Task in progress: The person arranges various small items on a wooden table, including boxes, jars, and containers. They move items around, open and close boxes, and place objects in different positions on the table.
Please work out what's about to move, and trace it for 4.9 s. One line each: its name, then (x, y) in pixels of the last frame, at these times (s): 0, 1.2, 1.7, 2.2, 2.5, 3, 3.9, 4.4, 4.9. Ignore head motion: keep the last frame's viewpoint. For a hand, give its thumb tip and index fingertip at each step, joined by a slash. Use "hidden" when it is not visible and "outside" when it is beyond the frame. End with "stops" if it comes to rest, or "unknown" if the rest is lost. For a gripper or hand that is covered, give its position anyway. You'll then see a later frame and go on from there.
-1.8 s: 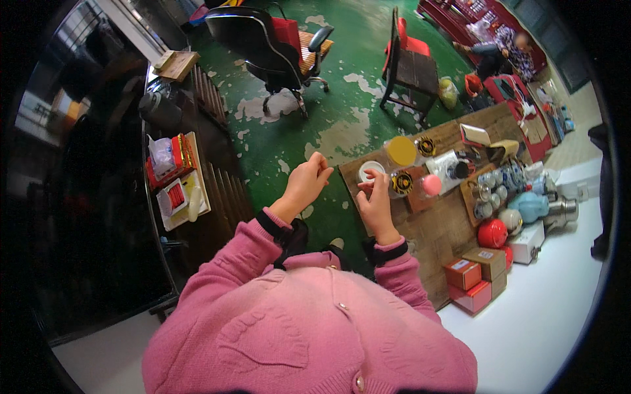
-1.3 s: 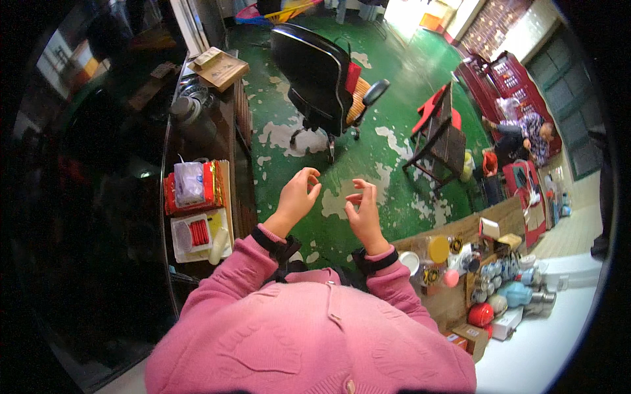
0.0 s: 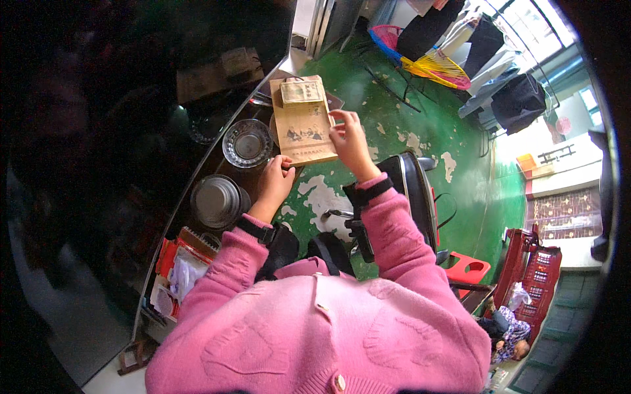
brown paper gift bag: (303, 120) (295, 133) (297, 134) (295, 135) (294, 133) (298, 133) (298, 243) (311, 289) (335, 344)
paper-wrapped tea brick: (301, 93) (296, 97) (296, 97) (297, 99) (296, 98) (302, 96) (316, 222) (346, 286) (369, 358)
left hand: (293, 169)/(288, 163) (286, 112)/(271, 108) (289, 117)/(273, 108) (288, 120)/(274, 110) (290, 117)/(277, 107) (284, 122)/(277, 109) (295, 268)/(291, 253) (313, 318)/(320, 306) (341, 371)/(353, 366)
right hand: (331, 130)/(332, 115) (319, 110)/(328, 105) (317, 112)/(323, 103) (318, 117)/(323, 97) (319, 118)/(326, 97) (325, 130)/(335, 106) (336, 285)/(355, 262) (334, 342)/(357, 330) outside/(352, 390)

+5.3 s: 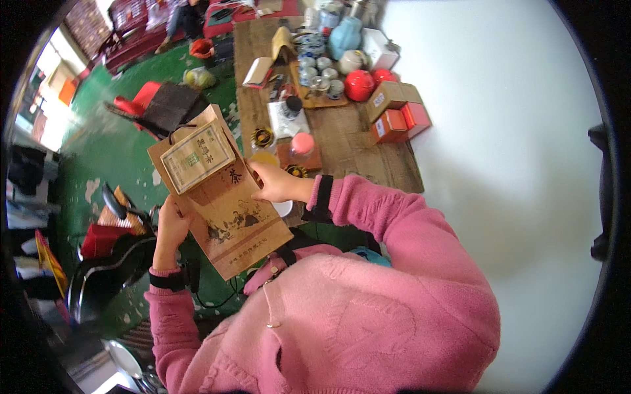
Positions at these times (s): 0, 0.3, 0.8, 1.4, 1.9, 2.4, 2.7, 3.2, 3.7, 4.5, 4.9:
brown paper gift bag: (220, 194) (276, 157) (344, 162) (395, 137) (405, 111) (401, 92) (401, 87) (400, 80) stops
paper-wrapped tea brick: (197, 157) (268, 114) (350, 114) (388, 104) (397, 82) (396, 67) (397, 65) (395, 58) stops
left hand: (191, 211)/(184, 197) (241, 164)/(241, 144) (308, 151)/(314, 135) (370, 133)/(368, 121) (387, 105)/(387, 95) (380, 83)/(381, 75) (384, 76)/(382, 72) (382, 69)/(381, 65) (383, 69)/(381, 65) (384, 74)/(379, 69) (398, 94)/(387, 81)
right hand: (252, 197)/(243, 164) (311, 171)/(309, 142) (375, 184)/(382, 150) (421, 149)/(419, 123) (429, 121)/(427, 99) (425, 95)/(420, 81) (424, 91)/(419, 80) (420, 81)/(415, 71) (419, 77)/(414, 67) (422, 86)/(420, 75) (432, 110)/(432, 101)

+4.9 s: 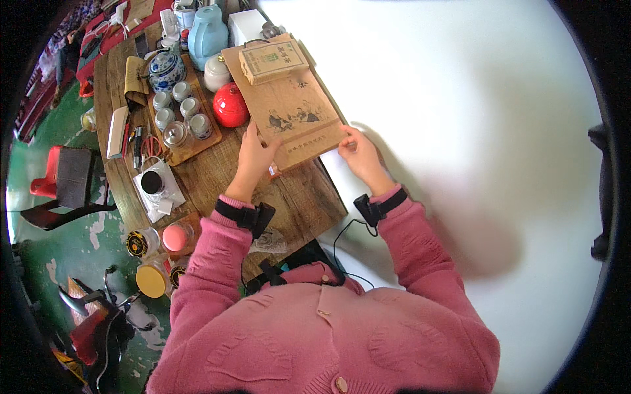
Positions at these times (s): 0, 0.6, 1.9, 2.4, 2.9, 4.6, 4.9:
clear jar with black and gold lid: (178, 276) (178, 276) (178, 276) (178, 276) (178, 276) (197, 281) (211, 253)
left hand: (278, 137)/(259, 117) (293, 147)/(273, 127) (273, 158)/(281, 164) (271, 214)/(269, 220) (190, 299)/(189, 293) (174, 297)/(169, 291) (194, 275)/(185, 265)
right hand: (340, 147)/(340, 127) (336, 162)/(340, 135) (324, 176)/(321, 168) (292, 209)/(294, 211) (243, 255)/(248, 253) (207, 294)/(187, 271) (219, 268)/(205, 241)

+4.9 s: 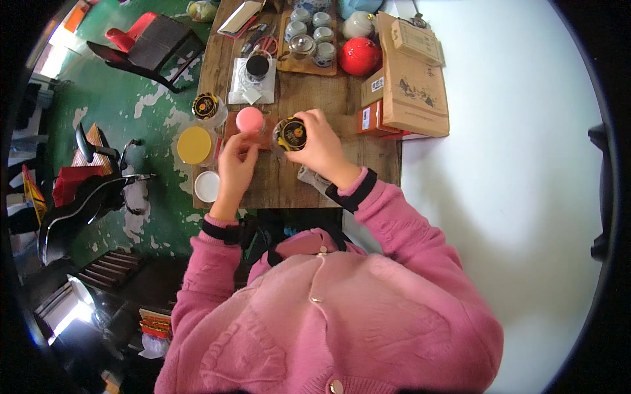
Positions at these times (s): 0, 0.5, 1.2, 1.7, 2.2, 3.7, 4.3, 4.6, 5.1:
clear jar with black and gold lid: (290, 135) (331, 131) stops
clear jar with white lid: (209, 186) (209, 186) (209, 186) (209, 186) (209, 186) (233, 174) (352, 99) (370, 74) (359, 66)
left hand: (255, 146)/(253, 132) (320, 149)/(319, 127) (317, 147)/(316, 127) (310, 148)/(311, 132) (202, 185)/(198, 173) (244, 187)/(218, 161) (357, 116)/(342, 80) (371, 90)/(364, 57) (357, 80)/(354, 52)
right hand: (289, 152)/(298, 117) (332, 142)/(344, 116) (328, 145)/(340, 118) (326, 146)/(341, 113) (264, 180)/(260, 141) (251, 178)/(243, 156) (366, 112)/(370, 92) (379, 94)/(387, 77) (394, 86)/(399, 71)

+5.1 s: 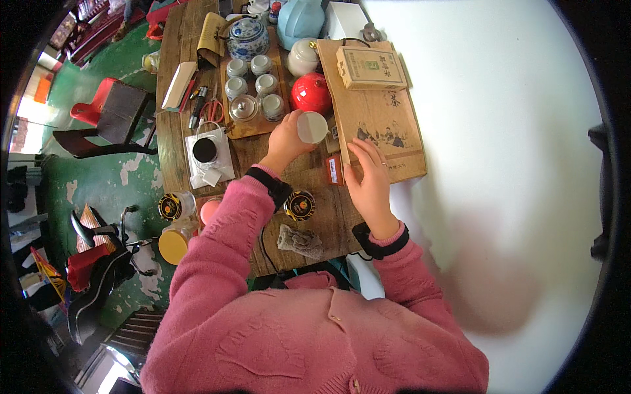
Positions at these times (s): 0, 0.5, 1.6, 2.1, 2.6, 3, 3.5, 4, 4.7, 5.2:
clear jar with pink lid: (211, 211) (211, 211) (211, 211) (211, 211) (223, 211) (219, 215) (225, 203) (277, 152) (310, 120) (310, 117)
left hand: (312, 146)/(302, 111) (313, 144)/(301, 112) (309, 144)/(299, 109) (294, 165)/(281, 136) (231, 221)/(211, 200) (229, 228)/(203, 210) (236, 214)/(212, 195) (285, 165)/(268, 134) (317, 132)/(303, 104) (317, 130)/(303, 100)
right hand: (349, 165)/(352, 144) (348, 165)/(351, 144) (349, 166)/(351, 144) (349, 171)/(355, 151) (355, 176)/(361, 156) (345, 181)/(352, 160) (345, 178)/(353, 158) (338, 173)/(341, 154) (352, 170)/(356, 150) (351, 174)/(356, 155)

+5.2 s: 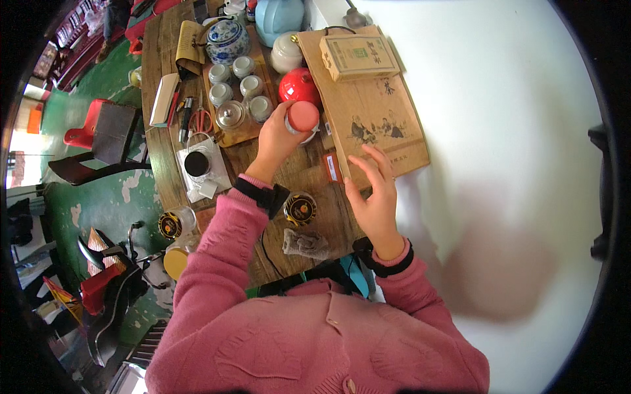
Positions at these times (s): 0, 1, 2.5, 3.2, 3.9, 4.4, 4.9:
clear jar with black and gold lid: (300, 209) (300, 209) (324, 211) (350, 211) (347, 208) (345, 208) (340, 207)
small grey cloth: (306, 244) (306, 244) (309, 238) (319, 221) (316, 220) (250, 164) (255, 155)
left hand: (310, 132)/(291, 101) (311, 138)/(287, 111) (306, 264)/(315, 252) (312, 238)/(308, 226) (310, 234)/(304, 225) (251, 178)/(238, 174) (258, 170)/(251, 160)
right hand: (350, 180)/(354, 158) (350, 185)/(353, 165) (324, 234)/(321, 210) (348, 231)/(352, 207) (343, 227)/(347, 203) (341, 226)/(343, 200) (335, 221)/(337, 195)

